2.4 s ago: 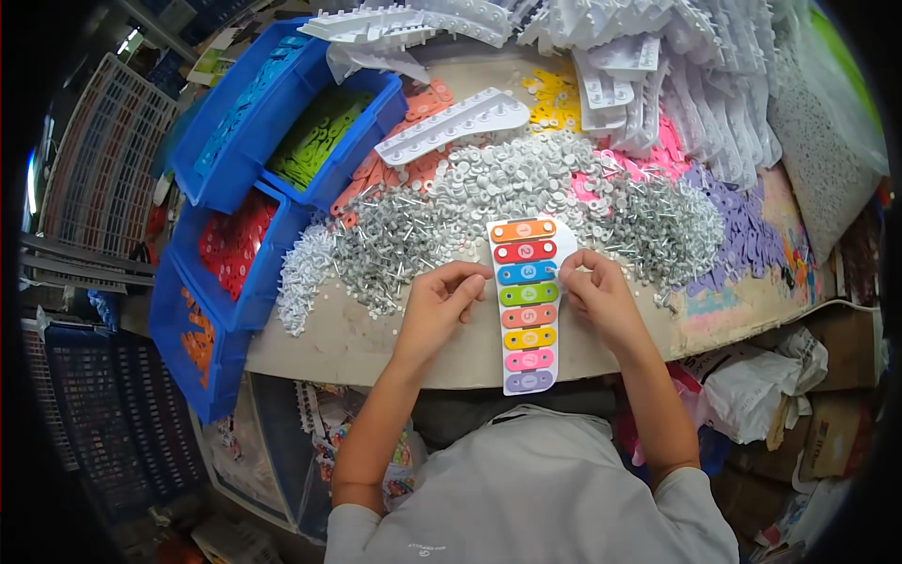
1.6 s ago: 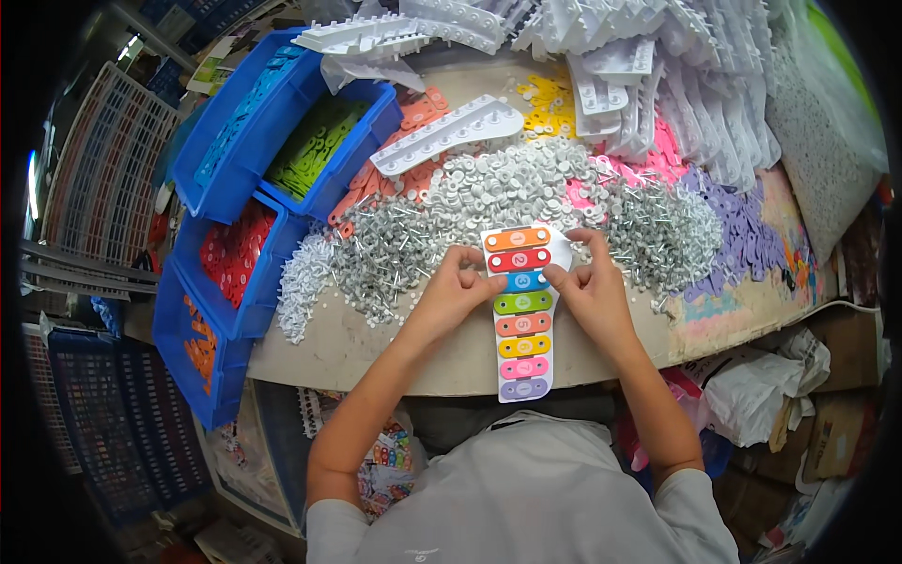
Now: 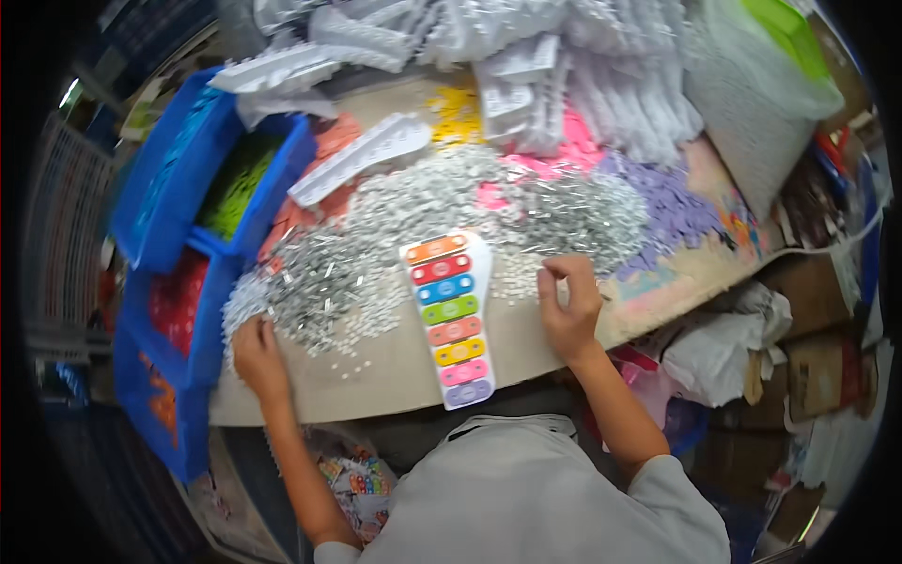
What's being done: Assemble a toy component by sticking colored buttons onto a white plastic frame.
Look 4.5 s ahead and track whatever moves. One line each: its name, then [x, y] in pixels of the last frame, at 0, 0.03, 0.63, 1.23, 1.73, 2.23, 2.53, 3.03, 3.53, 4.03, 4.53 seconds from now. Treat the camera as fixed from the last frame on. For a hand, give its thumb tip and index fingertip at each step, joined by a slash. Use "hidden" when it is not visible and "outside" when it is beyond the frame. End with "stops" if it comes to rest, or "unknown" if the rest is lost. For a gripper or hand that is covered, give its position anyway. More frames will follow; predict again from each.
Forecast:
left hand: [266, 323]/[259, 317] [267, 321]/[260, 316] [274, 310]/[270, 312] [356, 328]/[355, 320] [437, 311]/[440, 307] [457, 301]/[448, 299] [459, 303]/[450, 291] [277, 307]/[268, 302] [260, 318]/[259, 318] [358, 342]/[355, 343] [416, 338]/[422, 331]
right hand: [543, 271]/[550, 264] [566, 266]/[573, 259] [684, 257]/[687, 253] [503, 298]/[499, 295] [489, 297]/[502, 299] [483, 297]/[489, 301] [484, 292]/[490, 297] [540, 276]/[536, 292] [655, 259]/[655, 258] [671, 258]/[672, 256] [612, 277]/[610, 273]

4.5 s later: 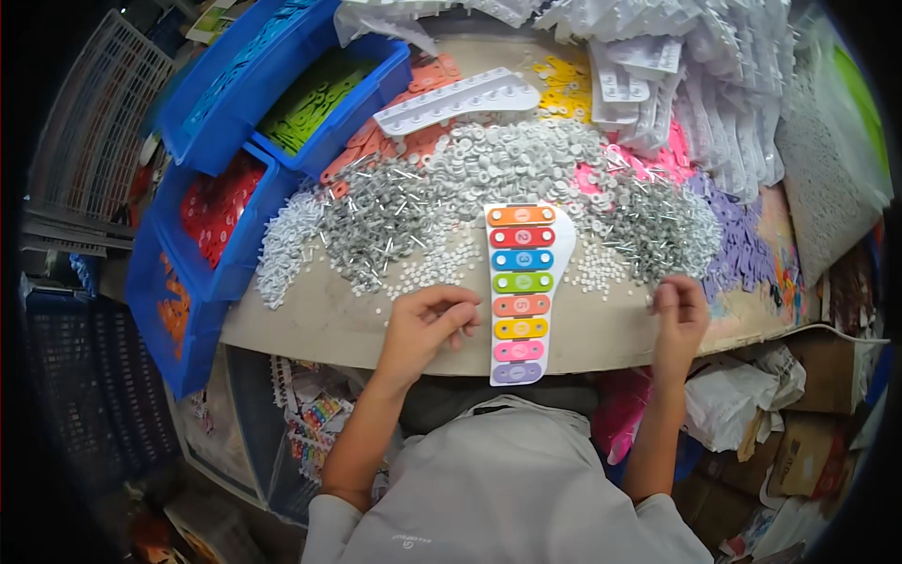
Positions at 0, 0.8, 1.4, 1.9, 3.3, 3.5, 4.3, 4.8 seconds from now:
left hand: [465, 306]/[472, 299] [507, 306]/[488, 277] [507, 303]/[496, 278] [463, 298]/[468, 289] [349, 306]/[346, 302] [373, 316]/[371, 308] [498, 340]/[499, 336] [503, 327]/[495, 314]
right hand: [667, 289]/[666, 285] [547, 299]/[561, 312] [528, 301]/[535, 322] [717, 282]/[721, 276] [554, 333]/[550, 330] [550, 332]/[549, 329] [537, 328]/[547, 314] [537, 327]/[539, 320]

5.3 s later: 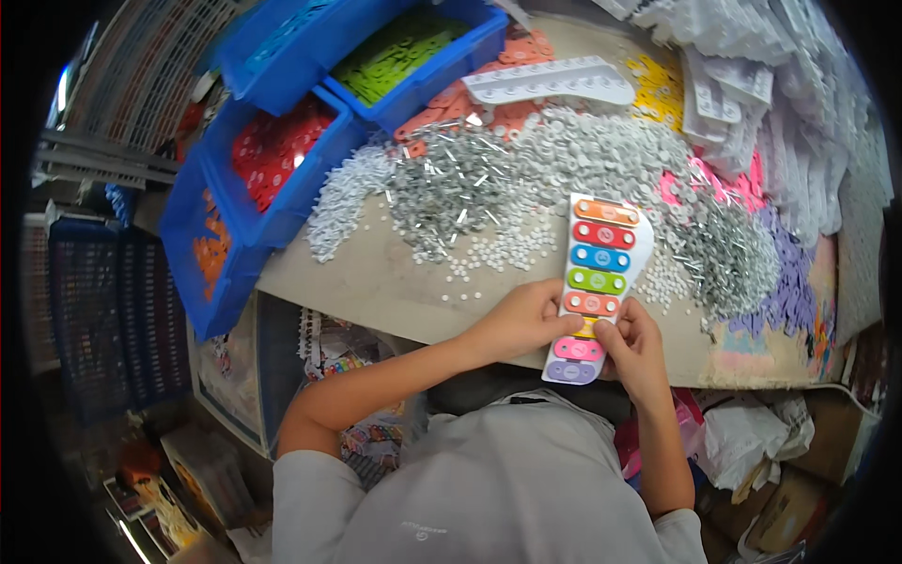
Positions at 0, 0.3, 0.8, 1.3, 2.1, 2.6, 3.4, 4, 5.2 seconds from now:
left hand: [579, 324]/[581, 304] [541, 302]/[525, 283] [367, 196]/[365, 194] [361, 193]/[357, 188] [475, 315]/[478, 307] [548, 352]/[554, 345] [557, 347]/[554, 320] [581, 345]/[579, 306] [359, 203]/[353, 205]
right hand: [597, 323]/[600, 319] [610, 316]/[612, 315] [637, 320]/[634, 321] [770, 329]/[773, 331] [764, 338]/[771, 330] [609, 356]/[621, 358] [591, 352]/[607, 352] [591, 345]/[590, 347] [750, 332]/[752, 327]

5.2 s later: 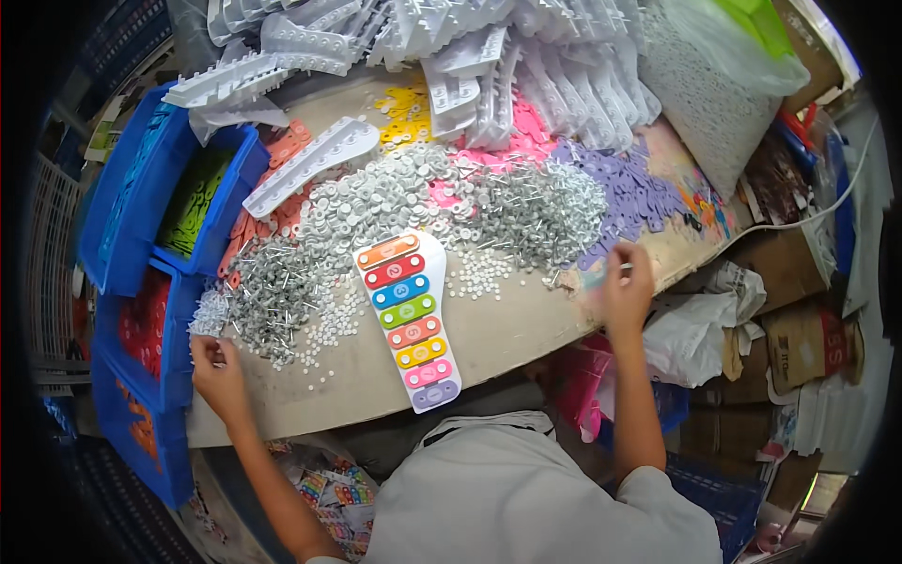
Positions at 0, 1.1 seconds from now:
left hand: [221, 343]/[218, 348] [427, 404]/[430, 401]
right hand: [607, 256]/[608, 251] [459, 387]/[460, 381]

